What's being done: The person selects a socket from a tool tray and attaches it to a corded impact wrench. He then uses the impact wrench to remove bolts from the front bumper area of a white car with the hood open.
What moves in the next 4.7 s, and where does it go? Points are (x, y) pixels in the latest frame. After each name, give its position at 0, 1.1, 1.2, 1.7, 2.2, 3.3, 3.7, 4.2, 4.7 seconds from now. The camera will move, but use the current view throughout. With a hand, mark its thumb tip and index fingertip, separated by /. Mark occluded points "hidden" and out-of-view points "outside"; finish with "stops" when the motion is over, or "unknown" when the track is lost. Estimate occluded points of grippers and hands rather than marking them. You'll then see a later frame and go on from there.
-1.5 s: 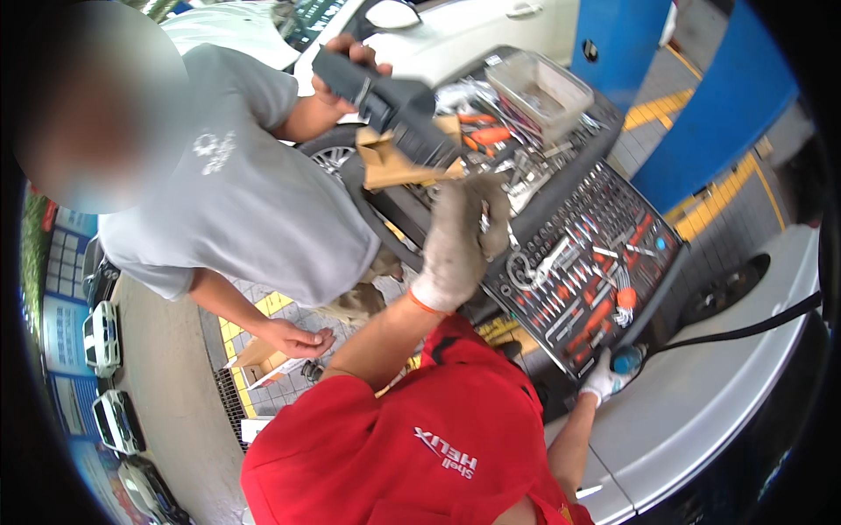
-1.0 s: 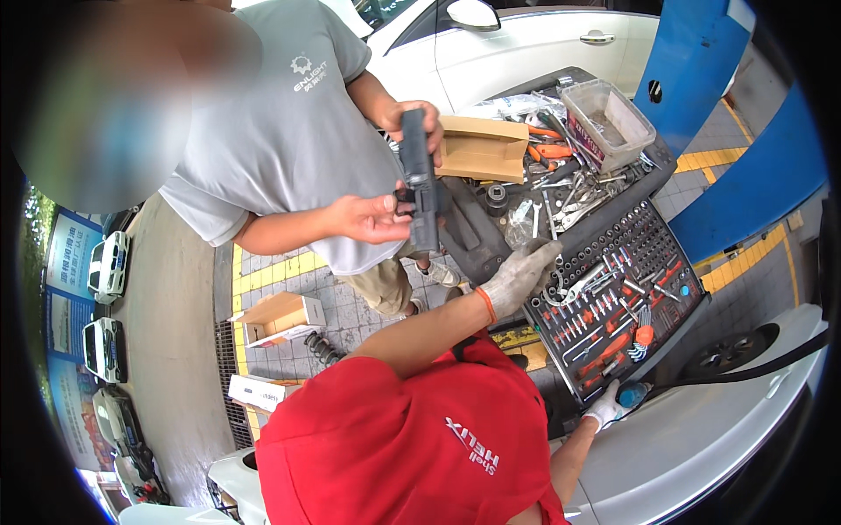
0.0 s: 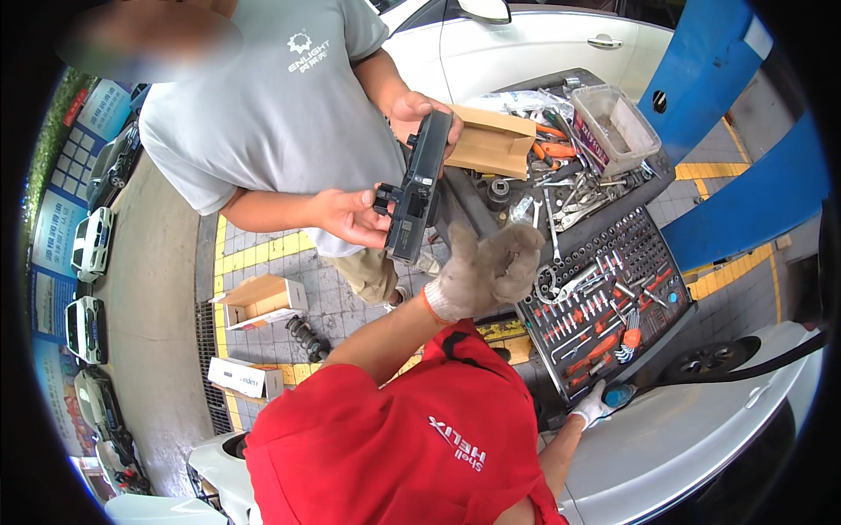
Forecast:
teal cordless drill: (618, 395) (625, 418) (629, 421) (611, 424) (538, 393) (412, 388) (315, 380) (217, 338) (192, 284)
left hand: (498, 220)/(541, 251) (530, 306)/(542, 291) (537, 307)/(550, 293) (527, 292)/(526, 300) (494, 253)/(500, 276) (364, 396)/(354, 376) (300, 385)/(294, 370) (215, 349)/(210, 340) (192, 300)/(186, 298)
right hand: (603, 382)/(621, 392) (617, 407)/(623, 415) (622, 408)/(629, 420) (590, 404)/(604, 403) (502, 386)/(515, 382) (406, 411)/(410, 389) (315, 397)/(307, 362) (218, 353)/(215, 334) (195, 295)/(192, 283)

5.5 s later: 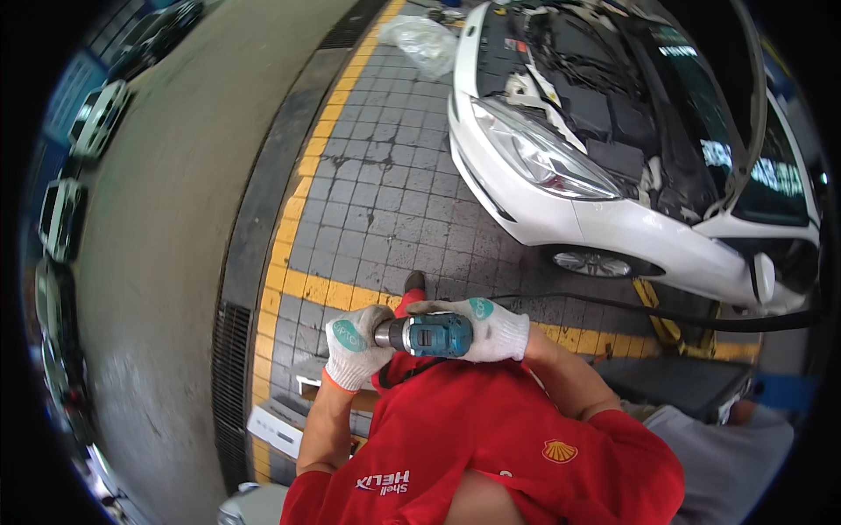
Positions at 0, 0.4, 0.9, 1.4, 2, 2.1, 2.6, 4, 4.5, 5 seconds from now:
teal cordless drill: (432, 335) (461, 211) (535, 140) (570, 144) (576, 146) (585, 155) (614, 230) (678, 264) (684, 237) (678, 228)
small metal socket bit: hidden hidden (504, 99) (559, 111) (579, 111) (588, 116) (617, 174) (680, 222) hidden hidden
left hand: (401, 332)/(389, 313) (427, 211)/(430, 186) (475, 99)/(479, 82) (479, 86)/(475, 80) (547, 91)/(547, 100) (570, 97)/(571, 110) (618, 150)/(617, 166) (657, 185)/(644, 186) (649, 195)/(635, 176) (653, 193)/(639, 168)
right hand: (439, 348)/(412, 305) (452, 229)/(452, 184) (518, 144)/(538, 132) (549, 139)/(558, 143) (556, 135)/(565, 139) (564, 140)/(574, 146) (596, 210)/(609, 215) (669, 253)/(677, 259) (678, 235)/(678, 235) (669, 227)/(668, 227)

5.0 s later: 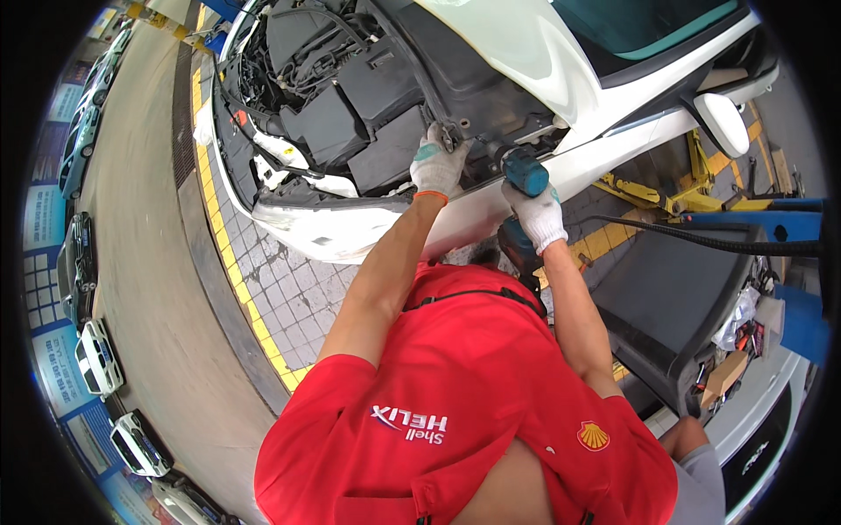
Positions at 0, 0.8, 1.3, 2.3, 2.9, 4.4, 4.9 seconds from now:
teal cordless drill: (524, 172) (527, 167) (514, 156) (517, 156) (510, 157) (508, 153) (515, 155)
left hand: (467, 142)/(431, 124) (459, 135)/(440, 128) (442, 131)/(442, 125) (475, 109)/(470, 102) (460, 120)/(463, 112) (460, 125)/(464, 114) (469, 128)/(469, 124)
right hand: (504, 187)/(511, 178) (509, 181)/(518, 172) (499, 171)/(512, 167) stops

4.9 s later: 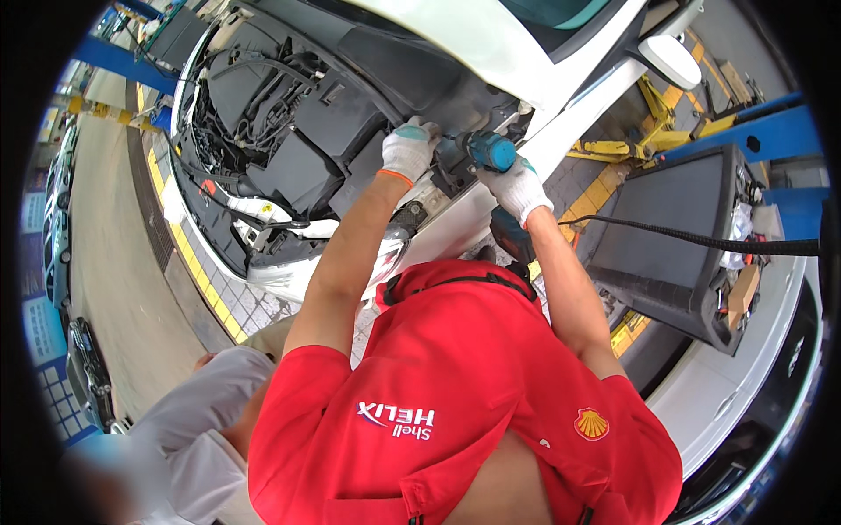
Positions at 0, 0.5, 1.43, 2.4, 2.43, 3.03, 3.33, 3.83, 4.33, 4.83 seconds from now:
teal cordless drill: (490, 151) (498, 131) (480, 114) (472, 107) (471, 107) (474, 107) (474, 108) (474, 107) (476, 115) (475, 99)
small metal socket bit: (451, 136) (451, 126) (435, 136) (432, 134) (432, 134) (435, 134) (436, 135) (436, 135) (441, 136) hidden
left hand: (437, 138)/(436, 133) (442, 137)/(434, 128) (450, 140)/(443, 126) (451, 144)/(441, 123) (451, 144)/(440, 123) (448, 139)/(413, 127) (458, 148)/(410, 130) (458, 148)/(411, 129) (458, 148)/(411, 130) (405, 192)/(377, 174)
right hand: (480, 170)/(489, 162) (484, 155)/(496, 158) (479, 144)/(494, 148) (475, 140)/(491, 139) (474, 140)/(490, 139) (475, 139)/(493, 141) (477, 140)/(493, 141) (476, 140)/(490, 139) (478, 138)/(495, 131) (475, 134)/(494, 128)

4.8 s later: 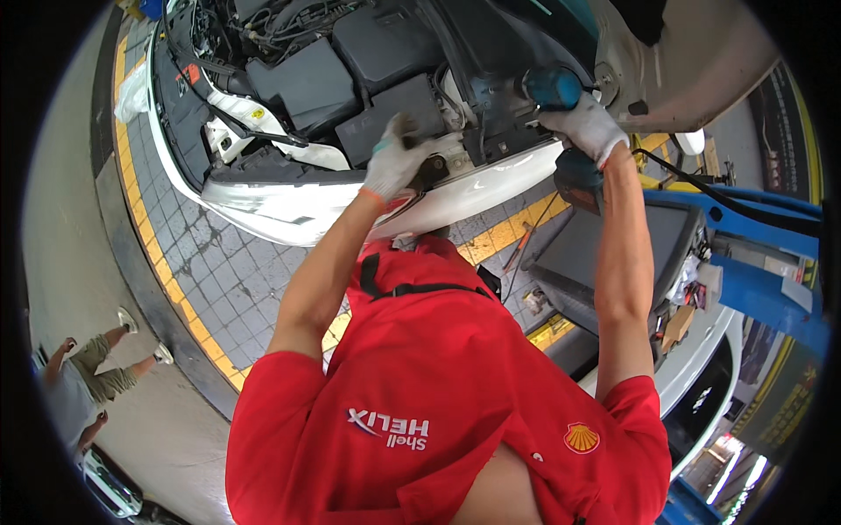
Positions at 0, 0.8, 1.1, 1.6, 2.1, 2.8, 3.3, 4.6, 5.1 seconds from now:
teal cordless drill: (552, 89) (577, 174) (562, 228) (531, 220) (493, 201) (484, 255) (473, 247) (554, 309) (600, 401)
left hand: (433, 142)/(400, 114) (380, 135)/(380, 123) (357, 140)/(355, 128) (332, 187)/(327, 172) (335, 197)/(330, 177) (342, 182)/(336, 165) (461, 279)/(470, 191) (529, 272)/(527, 245) (613, 374)/(617, 368)
right hand: (541, 119)/(553, 121) (539, 189)/(542, 194) (525, 236)/(525, 234) (500, 227)/(497, 225) (464, 225)/(460, 220) (510, 233)/(483, 222) (480, 222)/(474, 208) (512, 322)/(519, 302) (578, 397)/(587, 386)

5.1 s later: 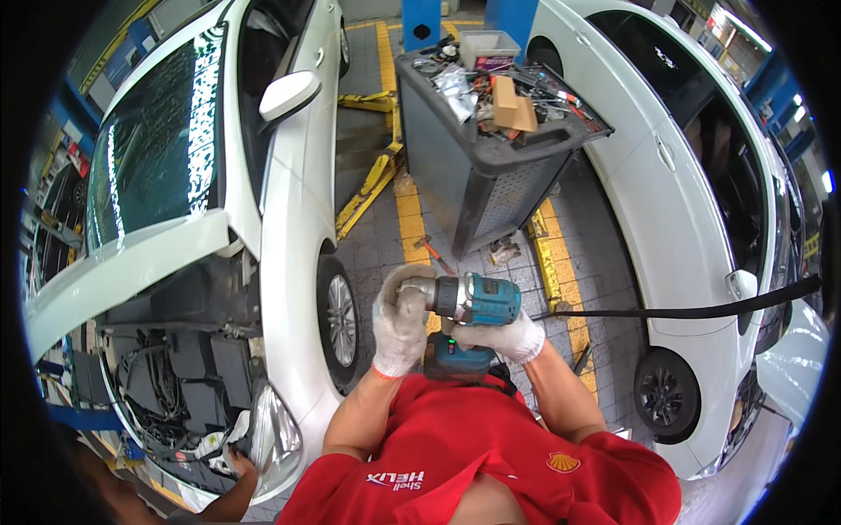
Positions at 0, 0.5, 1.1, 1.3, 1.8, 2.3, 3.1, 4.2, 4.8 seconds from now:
teal cordless drill: (481, 299) (521, 219) (580, 128) (574, 117) (570, 95) (501, 65) (494, 72) (479, 99) (479, 99)
small brown cardboard box: (513, 105) (513, 105) (513, 105) (513, 105) (513, 105) (513, 105) (507, 117) (497, 135) (497, 135)
left hand: (414, 291)/(426, 273) (477, 190)/(484, 182) (517, 191)/(509, 170) (535, 174)/(522, 164) (572, 139)/(548, 142) (555, 127)/(534, 124) (499, 136)/(493, 116) (458, 90)/(450, 82) (463, 91)/(455, 92)
right hand: (450, 337)/(449, 315) (506, 233)/(503, 207) (579, 110)/(559, 115) (579, 100)/(559, 108) (582, 99)/(574, 100) (531, 69)/(523, 74) (521, 68)/(513, 76) (554, 85)/(548, 82) (569, 131)/(563, 129)

